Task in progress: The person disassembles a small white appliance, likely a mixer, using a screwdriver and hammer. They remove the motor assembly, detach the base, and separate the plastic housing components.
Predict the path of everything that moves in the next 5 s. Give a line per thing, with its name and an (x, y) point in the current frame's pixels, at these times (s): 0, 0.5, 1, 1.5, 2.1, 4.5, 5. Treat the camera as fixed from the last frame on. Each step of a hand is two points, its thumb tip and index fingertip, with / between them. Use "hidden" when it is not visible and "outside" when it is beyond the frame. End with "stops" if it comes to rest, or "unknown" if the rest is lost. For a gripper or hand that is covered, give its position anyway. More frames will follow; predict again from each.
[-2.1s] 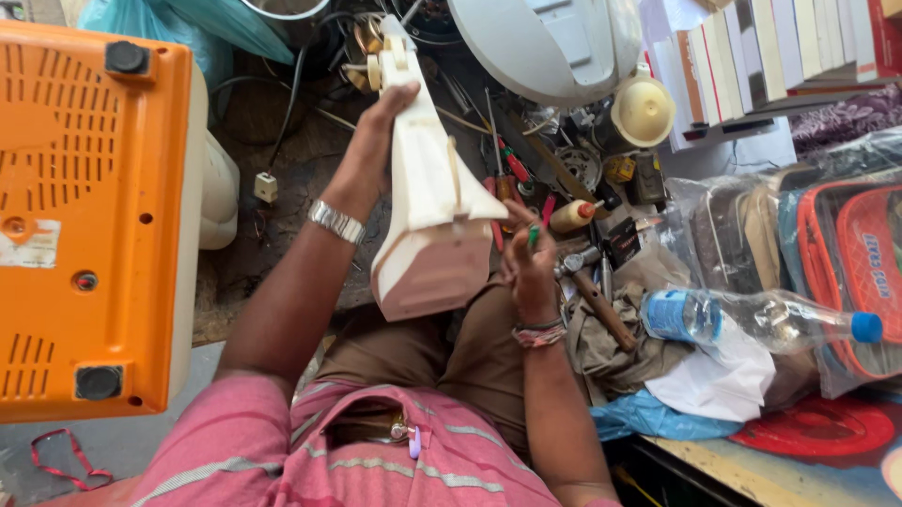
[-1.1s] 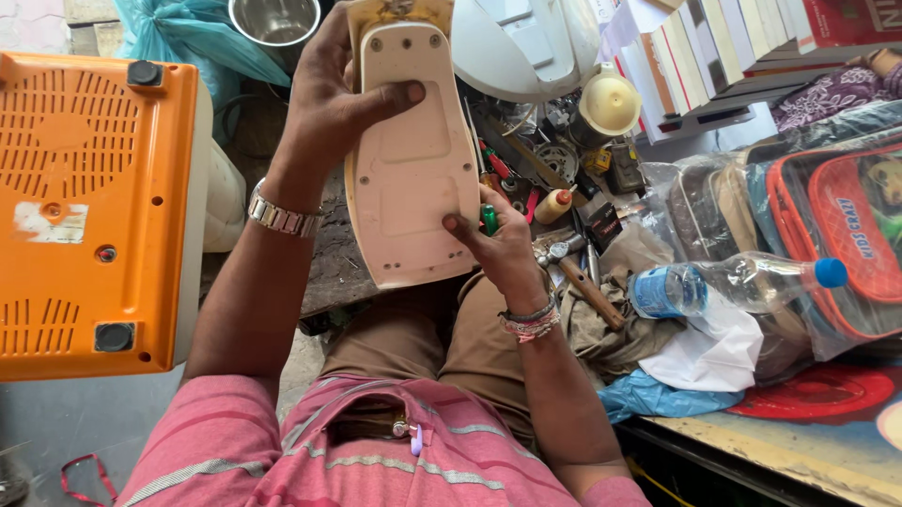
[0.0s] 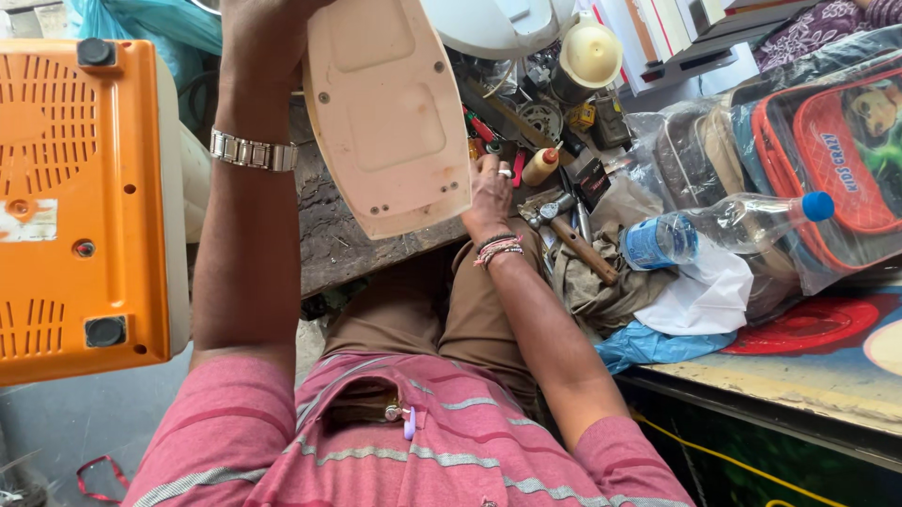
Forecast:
white plastic appliance body: (383, 96) (384, 89) (385, 81) (390, 80) (398, 84) hidden hidden
orange-handled screwdriver: (475, 144) (479, 157) (670, 156) (613, 119) (628, 114) (450, 271) (431, 270)
right hand: (460, 187)/(467, 165) (482, 166)/(486, 147) (695, 172)/(810, 157) (655, 148)/(790, 127) (675, 137)/(797, 120) (479, 280)/(479, 263) (462, 275)/(458, 259)

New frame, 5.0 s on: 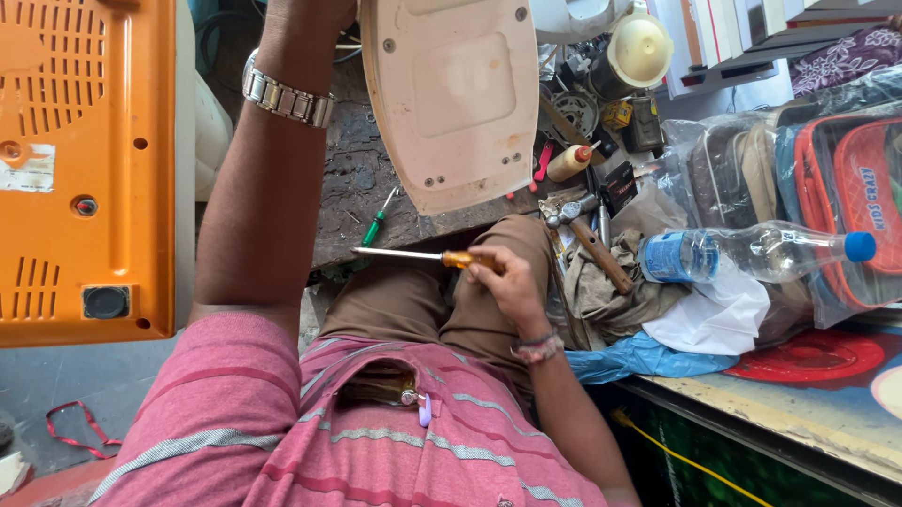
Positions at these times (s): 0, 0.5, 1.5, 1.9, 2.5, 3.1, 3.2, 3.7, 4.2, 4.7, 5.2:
white plastic appliance body: hidden (451, 74) (449, 54) (451, 53) (452, 54) (457, 48) stops
orange-handled screwdriver: (444, 258) (501, 208) outside outside outside outside outside outside outside outside outside
right hand: (475, 267)/(472, 250) (488, 200)/(490, 198) (702, 40)/outside outside outside outside outside outside outside unknown

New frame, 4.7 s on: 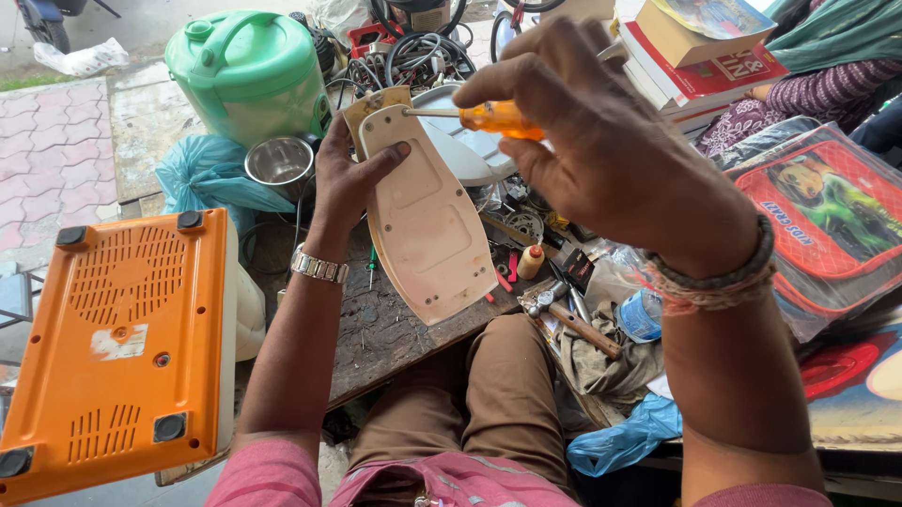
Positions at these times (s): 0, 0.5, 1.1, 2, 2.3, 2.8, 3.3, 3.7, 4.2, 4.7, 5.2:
white plastic appliance body: (423, 211) (424, 214) (424, 211) (424, 210) (426, 206) (423, 204) (422, 209) (426, 226) (424, 219) (423, 211) (413, 187)
orange-handled screwdriver: (476, 115) (495, 99) (466, 125) (421, 103) (425, 114) (428, 119) (445, 120) (462, 184) (472, 177) (465, 178) (484, 218)
left hand: (404, 151)/(379, 110) (405, 150)/(381, 114) (408, 150)/(377, 103) (406, 148)/(381, 107) (409, 145)/(382, 103) (406, 147)/(379, 103) (410, 149)/(382, 105) (422, 171)/(393, 126) (415, 164)/(388, 120) (409, 156)/(382, 110) (391, 128)/(365, 87)
right hand: (491, 136)/(473, 72) (516, 118)/(532, 42) (496, 144)/(496, 108) (457, 116)/(435, 79) (425, 110)/(414, 80) (429, 145)/(439, 100) (455, 133)/(483, 97) (475, 226)/(508, 159) (505, 206)/(519, 159) (500, 205)/(489, 165) (511, 238)/(523, 224)

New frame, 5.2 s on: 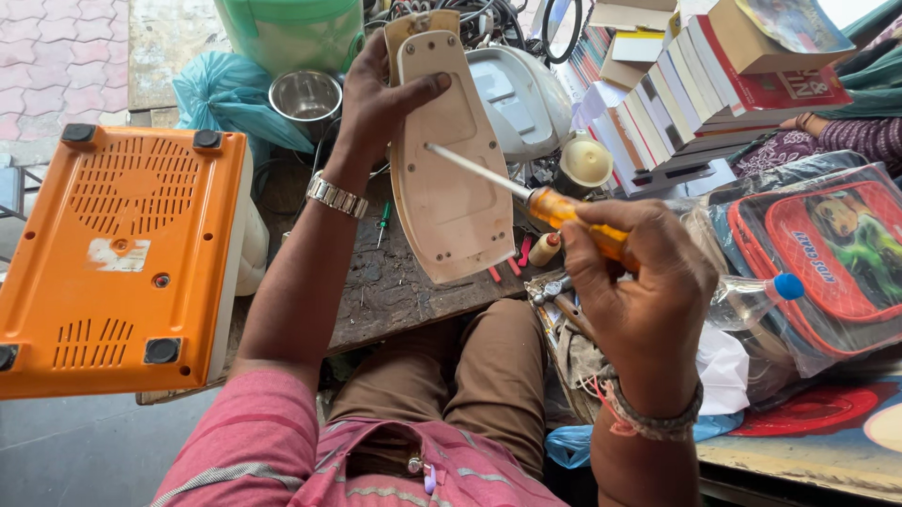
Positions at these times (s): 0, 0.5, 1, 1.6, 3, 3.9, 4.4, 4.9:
orange-handled screwdriver: (541, 201) (520, 212) (513, 209) (498, 204) (472, 171) (479, 174) (500, 176) (497, 173)
right hand: (566, 227)/(584, 215) (543, 233)/(560, 216) (530, 228)/(551, 210) (504, 226)/(546, 208) (479, 185)/(500, 165) (499, 203)/(487, 154) (513, 218)/(498, 163) (504, 209)/(511, 143)

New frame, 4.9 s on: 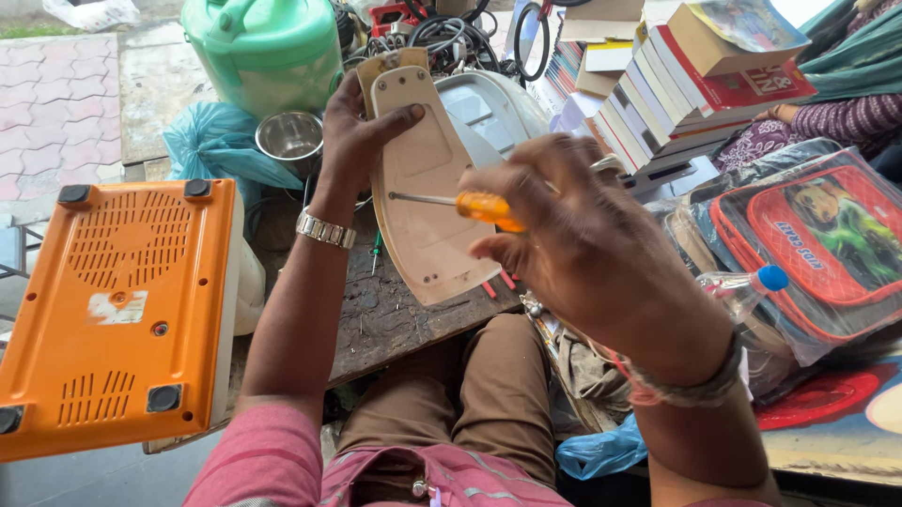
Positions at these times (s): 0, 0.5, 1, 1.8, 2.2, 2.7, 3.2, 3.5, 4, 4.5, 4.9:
orange-handled screwdriver: (468, 204) (460, 207) (465, 207) (537, 303) (524, 310) (505, 325) (477, 339) (483, 335) (488, 316) stops
left hand: (416, 113)/(393, 66) (414, 113)/(391, 68) (413, 114)/(390, 66) (410, 104)/(400, 86) (412, 102)/(404, 89) (408, 102)/(401, 99) (416, 104)/(397, 62) stops
right hand: (479, 237)/(477, 176) (456, 232)/(466, 193) (490, 232)/(478, 188) (567, 327)/(578, 309) (551, 335)/(560, 319) (512, 362)/(547, 324) (503, 406)/(487, 357) (501, 387)/(509, 336) (513, 347)/(513, 303) (528, 369)/(506, 340) (533, 358)/(501, 321)

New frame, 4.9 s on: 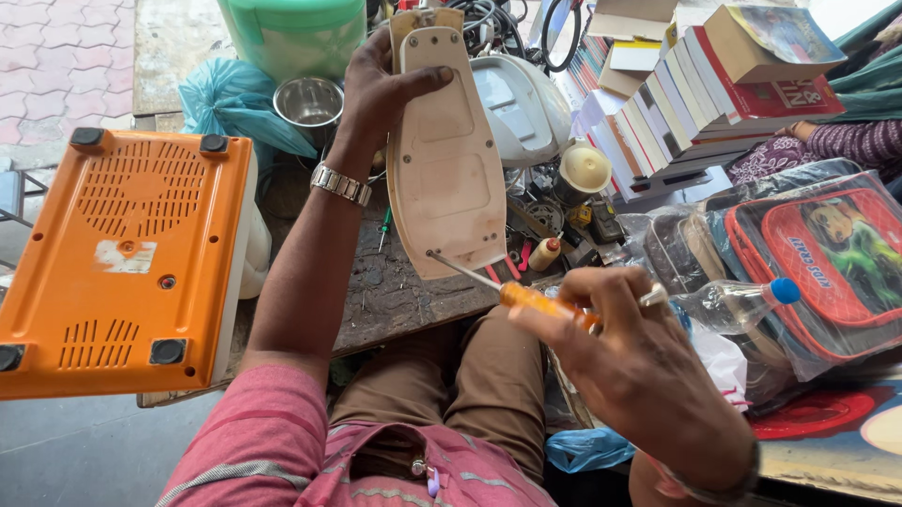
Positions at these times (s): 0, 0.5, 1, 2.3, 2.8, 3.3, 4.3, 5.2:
orange-handled screwdriver: (510, 294) (512, 293) (521, 289) (556, 267) (604, 188) (585, 178) (584, 154) (576, 171)
right hand: (548, 340)/(522, 300) (539, 353)/(531, 305) (534, 341)/(557, 273) (583, 287)/(598, 266) (634, 204)/(654, 208) (623, 189)/(655, 182) (619, 165)/(620, 137) (604, 199)/(630, 153)

